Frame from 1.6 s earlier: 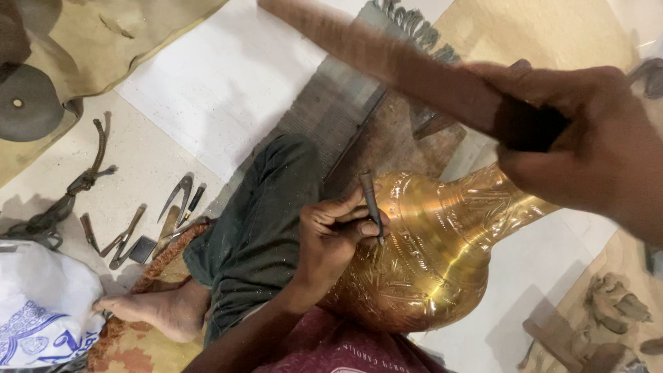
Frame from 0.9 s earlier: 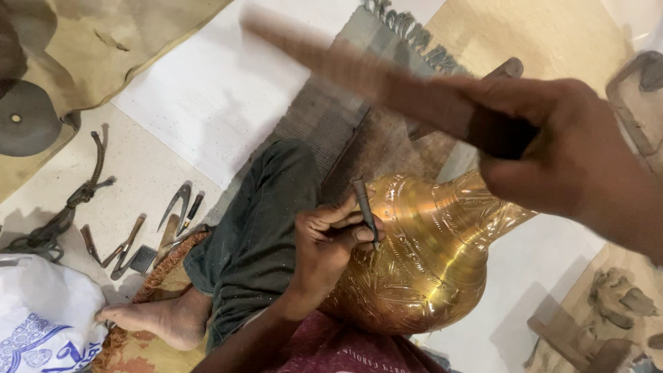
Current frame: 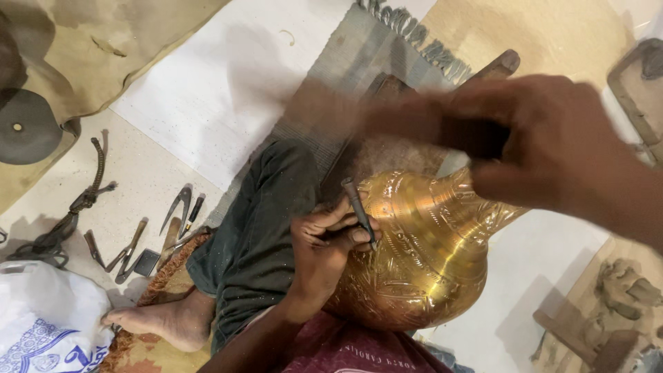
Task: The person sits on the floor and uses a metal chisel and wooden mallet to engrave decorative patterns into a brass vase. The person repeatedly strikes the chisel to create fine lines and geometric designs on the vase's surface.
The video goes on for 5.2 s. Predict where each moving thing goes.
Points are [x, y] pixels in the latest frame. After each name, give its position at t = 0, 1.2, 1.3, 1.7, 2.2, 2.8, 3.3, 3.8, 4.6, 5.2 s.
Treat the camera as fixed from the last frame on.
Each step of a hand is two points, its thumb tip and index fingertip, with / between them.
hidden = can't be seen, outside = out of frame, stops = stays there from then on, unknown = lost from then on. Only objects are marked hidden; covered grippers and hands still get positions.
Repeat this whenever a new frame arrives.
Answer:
wooden mallet stick: [378, 117] [378, 170] [356, 96] [352, 145] [347, 90] [361, 177] [357, 144] [340, 118] [346, 152] [334, 174]
metal chisel: [360, 212] [355, 221] [354, 222] [350, 223] [349, 226] [347, 233] [343, 234] [339, 235] [342, 237] [344, 239]
left hand: [366, 221]/[369, 197] [357, 231]/[362, 207] [357, 231]/[361, 209] [356, 234]/[360, 212] [356, 239]/[357, 215] [353, 237]/[358, 224] [351, 244]/[349, 220] [347, 246]/[344, 221] [348, 249]/[349, 221] [351, 250]/[344, 218]
right hand: [497, 171]/[433, 133] [491, 172]/[431, 133] [486, 172]/[432, 128] [480, 176]/[427, 119] [476, 165]/[416, 118] [481, 193]/[401, 152] [475, 192]/[408, 135] [463, 191]/[403, 136] [478, 198]/[378, 173] [469, 198]/[386, 161]

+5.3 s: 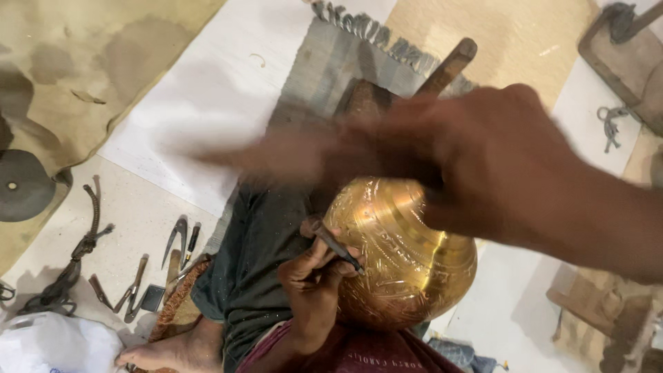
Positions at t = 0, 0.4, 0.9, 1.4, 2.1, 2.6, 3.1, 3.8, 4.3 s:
wooden mallet stick: [316, 156] [298, 184] [286, 139] [304, 156] [312, 156] [342, 216] [347, 221] [338, 212] [336, 232]
metal chisel: [337, 246] [336, 251] [336, 249] [338, 251] [338, 251] [343, 261] [342, 266] [340, 267] [345, 270]
engraved brass vase: [402, 246] [402, 253] [402, 247] [403, 251] [403, 249] [406, 258] [403, 260] [405, 262] [405, 266]
left hand: [346, 259]/[336, 228] [348, 260]/[340, 233] [346, 260]/[348, 241] [347, 261]/[337, 233] [349, 263]/[341, 235] [350, 265]/[345, 245] [347, 272]/[332, 250] [346, 269]/[338, 249] [346, 269]/[348, 258]
right hand: [453, 195]/[370, 181] [438, 200]/[351, 161] [421, 183]/[347, 140] [430, 197]/[343, 178] [439, 192]/[340, 174] [456, 201]/[375, 167] [452, 192]/[359, 176] [445, 198]/[356, 170] [459, 204]/[373, 194]

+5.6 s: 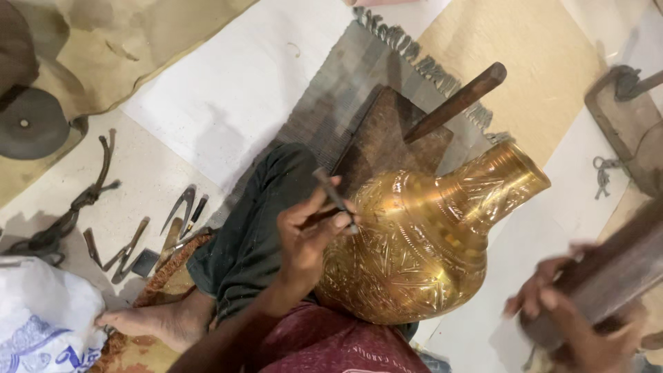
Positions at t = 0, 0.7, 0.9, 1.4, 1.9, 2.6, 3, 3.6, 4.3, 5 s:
wooden mallet stick: [606, 278] [586, 291] [577, 277] [578, 253] outside outside outside outside outside outside
metal chisel: [336, 199] [436, 193] [445, 201] [461, 230] [475, 255] [488, 257] [483, 253] [484, 251] [483, 253] [472, 248]
engraved brass vase: [420, 238] [423, 245] [422, 244] [422, 248] [420, 257] stops
left hand: [345, 215]/[344, 187] [417, 212]/[430, 202] [423, 216]/[447, 196] [431, 235]/[449, 233] [440, 252]/[460, 257] [449, 255]/[488, 249] [448, 253]/[483, 248] [449, 249]/[489, 243] [446, 254]/[490, 240] [445, 249]/[474, 240]
right hand: [543, 296]/[568, 262] [461, 329]/[483, 313] [451, 327]/[468, 317] [482, 328]/[507, 307] outside/[599, 366] [577, 351]/[587, 359] [579, 340]/[585, 354] [573, 333]/[593, 350] [589, 345]/[605, 355] [618, 357]/[637, 372]

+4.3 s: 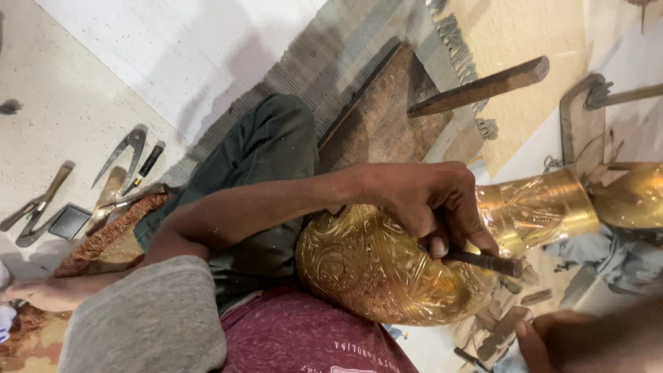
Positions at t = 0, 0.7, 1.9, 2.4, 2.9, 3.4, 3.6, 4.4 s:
wooden mallet stick: [622, 340] [632, 341] [626, 334] [547, 253] [585, 257] [640, 338] [549, 255] [637, 329]
metal chisel: [483, 261] [473, 254] [481, 259] [476, 256] [474, 258] [469, 254] [469, 252] [458, 245]
left hand: [444, 254]/[494, 250] [443, 248]/[479, 248] [441, 246]/[477, 253] [443, 245]/[476, 253] [438, 247]/[479, 252] [437, 244]/[474, 247] [438, 242]/[470, 247] [421, 230]/[463, 236]
right hand: [518, 325]/[528, 334] [531, 331]/[540, 342] [523, 318]/[541, 340] [529, 317]/[547, 334] [533, 316]/[551, 327] [541, 315]/[558, 327] [544, 312]/[562, 324] [543, 311]/[572, 323]

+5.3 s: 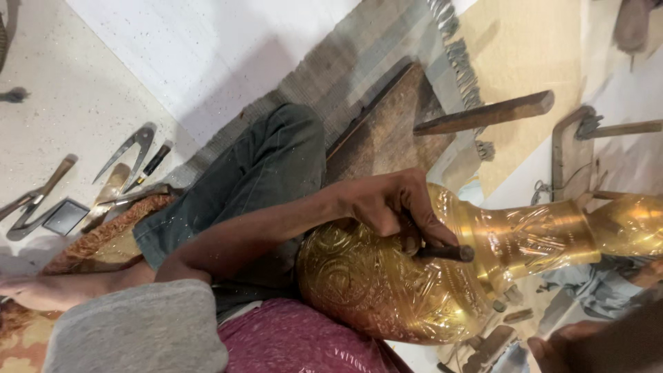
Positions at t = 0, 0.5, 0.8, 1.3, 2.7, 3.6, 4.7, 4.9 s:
wooden mallet stick: [627, 340] [636, 309] [638, 314] [638, 300] [378, 266] [393, 274] [382, 261] [382, 262]
metal chisel: [443, 253] [447, 260] [445, 256] [441, 256] [455, 120] [420, 114] [405, 73] [406, 130]
engraved brass vase: [421, 265] [421, 268] [420, 267] [418, 267] [385, 215] [395, 230] [377, 210] [394, 229]
left hand: [403, 240]/[442, 245] [406, 241]/[449, 250] [410, 242]/[449, 250] [401, 242]/[445, 247] [467, 128]/[498, 105] [423, 135]/[457, 89] [406, 97]/[426, 51] [397, 158]/[423, 118]
right hand: [546, 332]/[563, 347] [548, 335]/[559, 333] [548, 328]/[558, 328] [538, 318]/[545, 318] [318, 294]/[346, 286] [349, 278]/[359, 263] [341, 270]/[352, 255] [330, 277]/[338, 264]

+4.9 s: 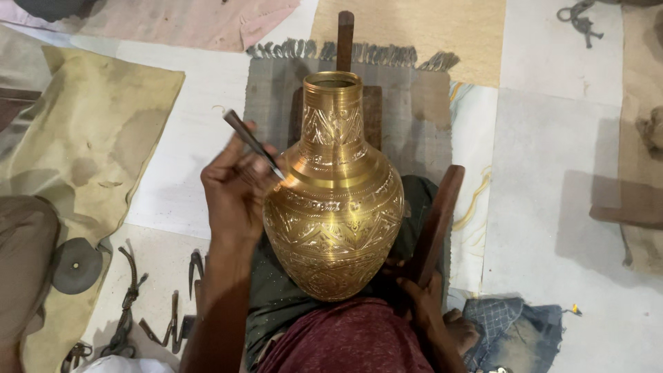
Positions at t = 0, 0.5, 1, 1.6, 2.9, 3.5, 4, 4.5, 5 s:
wooden mallet stick: [435, 230] [435, 242] [414, 228] [440, 178] [382, 156] [367, 187] [368, 188] [371, 178] [383, 160]
metal chisel: [254, 144] [368, 186] [380, 202] [373, 205] [365, 204] [358, 216] stops
left hand: [268, 160]/[259, 129] [347, 210]/[376, 178] [337, 225]/[381, 182] [330, 227]/[376, 187] [328, 224]/[365, 192] [327, 227]/[361, 193] [323, 239]/[356, 205] [320, 239]/[350, 208] [321, 242]/[350, 207]
right hand: [397, 275]/[399, 261] [407, 286]/[416, 275] [421, 282]/[430, 272] [467, 260]/[469, 249] [444, 231]/[443, 209] [447, 235]/[444, 215] [453, 239]/[450, 216] [449, 239]/[446, 212] [457, 238]/[459, 218]

